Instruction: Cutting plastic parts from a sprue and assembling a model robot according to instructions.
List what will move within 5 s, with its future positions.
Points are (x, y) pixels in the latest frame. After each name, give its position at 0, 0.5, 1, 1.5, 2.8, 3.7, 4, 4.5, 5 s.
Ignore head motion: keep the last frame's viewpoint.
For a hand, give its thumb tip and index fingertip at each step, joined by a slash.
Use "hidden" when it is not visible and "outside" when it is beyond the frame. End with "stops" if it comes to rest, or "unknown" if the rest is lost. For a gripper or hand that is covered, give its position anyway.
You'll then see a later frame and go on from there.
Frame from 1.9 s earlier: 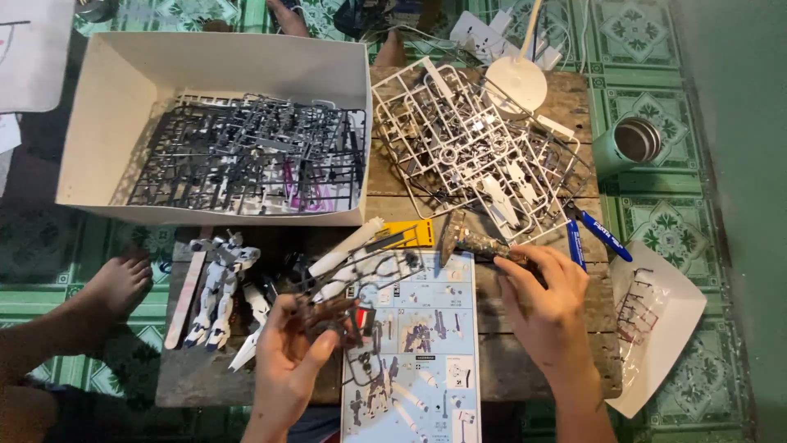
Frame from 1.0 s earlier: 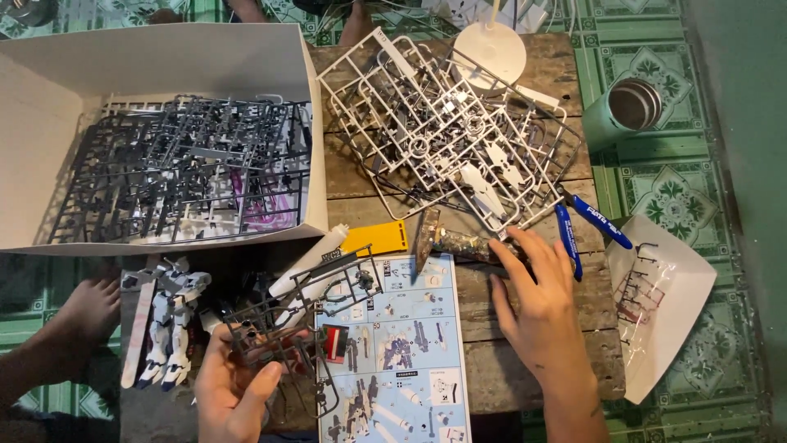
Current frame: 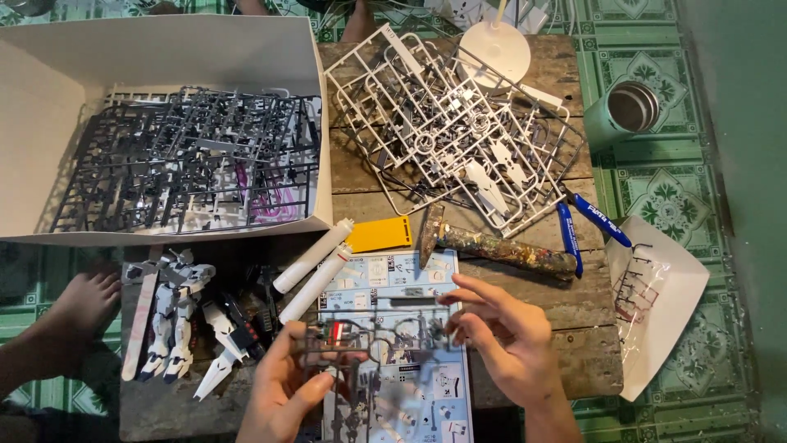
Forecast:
small dark grey sprue: (381, 357) (390, 353) (388, 371) (385, 367) (393, 366) (387, 358) (390, 358) (388, 351) (392, 349)
blue-handled nippers: (579, 221) (579, 221) (579, 221) (579, 221) (597, 207) (429, 379) stops
left hand: (328, 373)/(318, 340) (301, 370)/(346, 325) (368, 364)/(378, 341) (364, 356)/(376, 331) (370, 359)/(380, 331) (379, 359)/(386, 344) (381, 359)/(385, 343) (382, 365)/(384, 345) (380, 372)/(385, 353)
right hand: (462, 320)/(458, 280) (473, 317)/(464, 302) (529, 290)/(527, 270) (560, 265)/(579, 221) (594, 230)/(608, 185) (443, 391)/(414, 375) (449, 390)/(429, 360) (426, 377)/(407, 396) (424, 383)/(423, 417)

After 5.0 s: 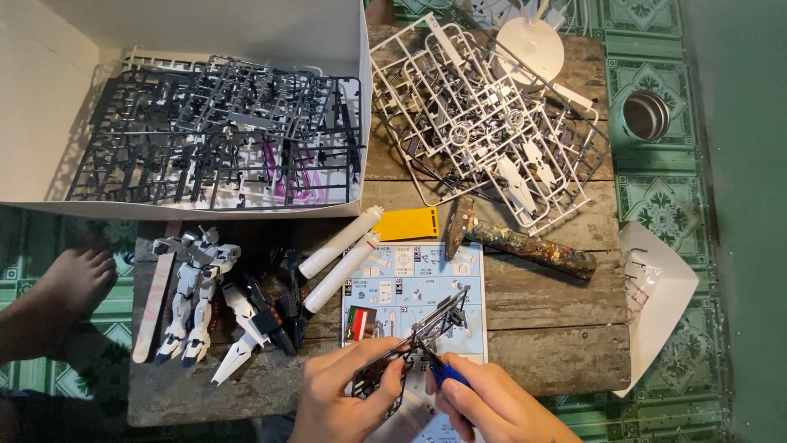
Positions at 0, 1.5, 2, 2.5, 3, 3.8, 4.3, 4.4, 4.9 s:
small dark grey sprue: (409, 341) (404, 361) (384, 381) (378, 382) (362, 381) (369, 386) (375, 385) (381, 387) (398, 362)
blue-handled nippers: (444, 370) (516, 331) (488, 331) (480, 335) (466, 339) (481, 339) (486, 338) (486, 338) (516, 325)
left hand: (398, 363)/(402, 344) (380, 361)/(378, 325) (365, 385)/(404, 345) (397, 376)/(401, 348) (145, 316)/(155, 293) (386, 353)/(399, 357) (397, 343)/(400, 350) (397, 348)/(406, 354) (384, 335)/(397, 319)
right hand: (438, 376)/(435, 409) (486, 357)/(480, 308) (453, 351)/(455, 336) (446, 351)/(446, 333) (433, 362)/(433, 337) (446, 358)/(448, 340) (451, 358)/(452, 338) (452, 358)/(451, 339) (476, 342)/(476, 318)

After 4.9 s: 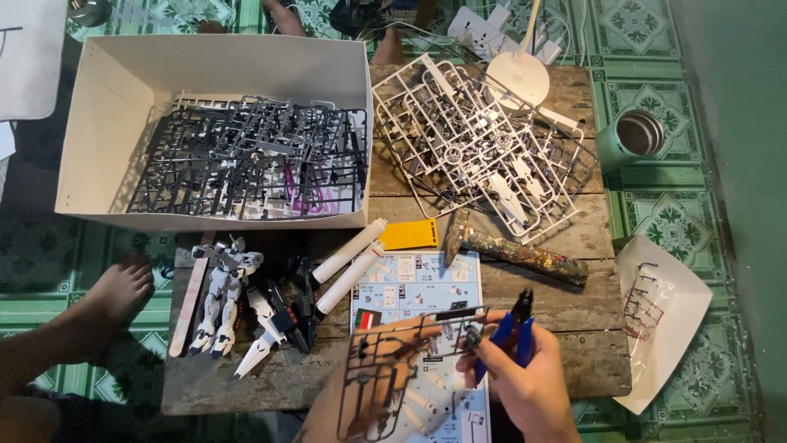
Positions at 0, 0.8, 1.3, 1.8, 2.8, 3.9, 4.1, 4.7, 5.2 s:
small dark grey sprue: (406, 359) (415, 327) (418, 330) (414, 331) (428, 351) (417, 377) (421, 370) (222, 148) (222, 148)
blue-handled nippers: (516, 325) (444, 369) (442, 363) (502, 353) (544, 326) (510, 321) (521, 315) (435, 191) (502, 355)
small grey C-shaped part: hidden hidden hidden hidden hidden hidden hidden (380, 323) (419, 348)
left hand: (391, 332)/(405, 319) (404, 337)/(402, 323) (413, 351)/(409, 330) (402, 339)/(400, 312) (414, 340)/(423, 318) (416, 357)/(413, 348) (410, 346)/(412, 334) (371, 331)/(371, 311) (411, 350)/(412, 338)
right hand: (479, 342)/(480, 321) (450, 379)/(440, 350) (438, 368)/(433, 392) (489, 366)/(468, 353) (492, 345)/(498, 310) (477, 355)/(471, 317) (489, 346)/(486, 308) (397, 209)/(414, 158) (473, 351)/(469, 349)

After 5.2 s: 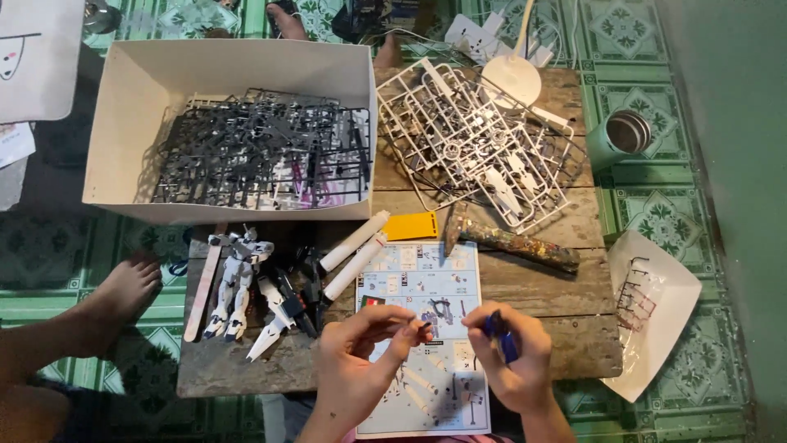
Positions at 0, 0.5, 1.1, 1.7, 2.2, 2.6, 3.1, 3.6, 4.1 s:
blue-handled nippers: (499, 333) (522, 324) (502, 347) (492, 355) (582, 323) (490, 325) (470, 306) (501, 328) (485, 335)
small grey C-shaped part: (422, 326) (454, 336) (449, 335) (449, 342) (415, 297) (419, 289) (414, 289) stops
left hand: (415, 327)/(415, 317) (458, 336)/(454, 337) (457, 351)/(447, 342) (460, 360)/(452, 350) (415, 312)/(409, 297) (422, 306)/(422, 283) (429, 314)/(424, 285) (440, 318)/(452, 312) (445, 325)/(459, 321)
right hand: (472, 329)/(468, 328) (474, 337)/(478, 318) (481, 351)/(473, 315) (468, 353)/(467, 322) (581, 333)/(548, 331) (461, 321)/(470, 307) (445, 314)/(452, 299) (473, 328)/(473, 318) (465, 334)/(462, 312)

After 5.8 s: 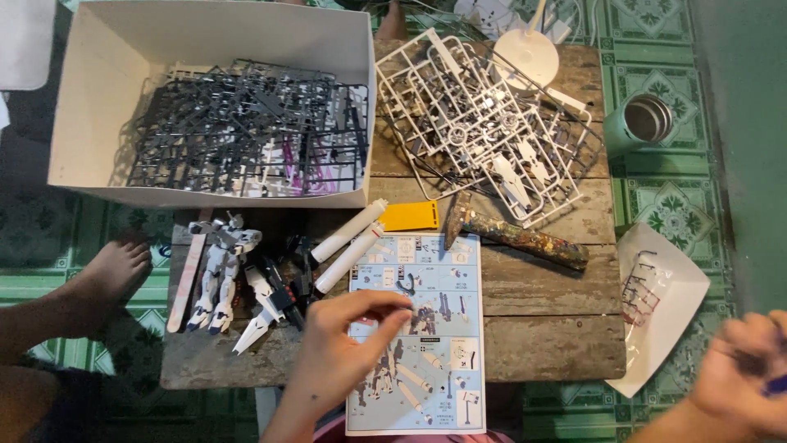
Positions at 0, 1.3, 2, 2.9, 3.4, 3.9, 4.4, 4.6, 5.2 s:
paint-spattered hammer: (505, 234) (505, 234) (512, 229) (525, 233) (535, 235) stops
small grey C-shaped part: (405, 284) (405, 284) (414, 284) (409, 277) (419, 283) (425, 287) (428, 288) (430, 287) (442, 294)
tiny dark grey part: hidden hidden hidden hidden hidden hidden (475, 278) (474, 282) (459, 289)
left hand: (408, 321)/(413, 306) (429, 308)/(437, 294) (414, 299)/(412, 271) (413, 295)/(412, 281) (412, 287)/(413, 272) (416, 286)/(413, 280) (422, 284)/(420, 281) (421, 286)/(421, 280) (433, 293)/(436, 283)

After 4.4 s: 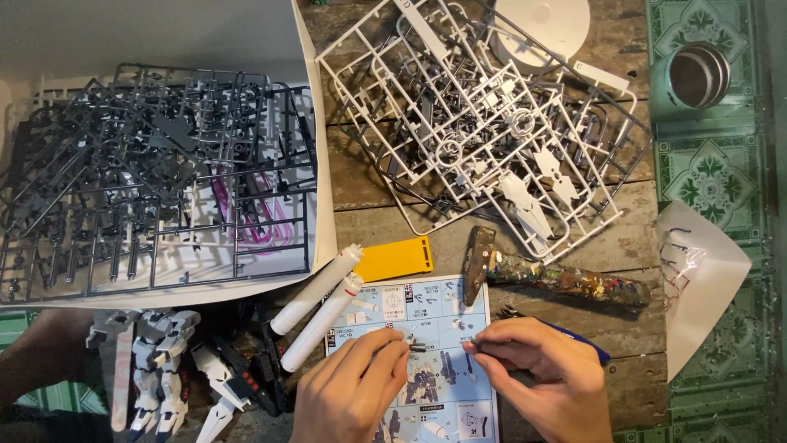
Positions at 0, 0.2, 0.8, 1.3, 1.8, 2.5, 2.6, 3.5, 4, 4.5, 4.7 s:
small grey C-shaped part: (414, 346) (416, 346) (428, 372) (425, 381) (423, 386) (421, 388) (421, 389) (416, 395) stops
tiny dark grey part: (470, 347) (469, 351) (450, 370) (441, 376) (439, 377) (436, 378) (436, 379) (431, 386) stops
left hand: (405, 353)/(403, 349) (404, 357)/(403, 349) (416, 384)/(419, 370) (414, 388)/(422, 373) (414, 391)/(422, 376) (417, 402)/(419, 380) (417, 401)/(419, 382) (413, 406)/(415, 386) stops
right hand: (477, 362)/(483, 338) (474, 365)/(478, 341) (467, 383)/(459, 353) (447, 394)/(442, 362) (448, 382)/(442, 366) (448, 385)/(438, 370) (447, 386)/(437, 372) (438, 401)/(437, 391) (433, 397)/(434, 390) (429, 401)/(428, 394) (430, 403)/(430, 393)

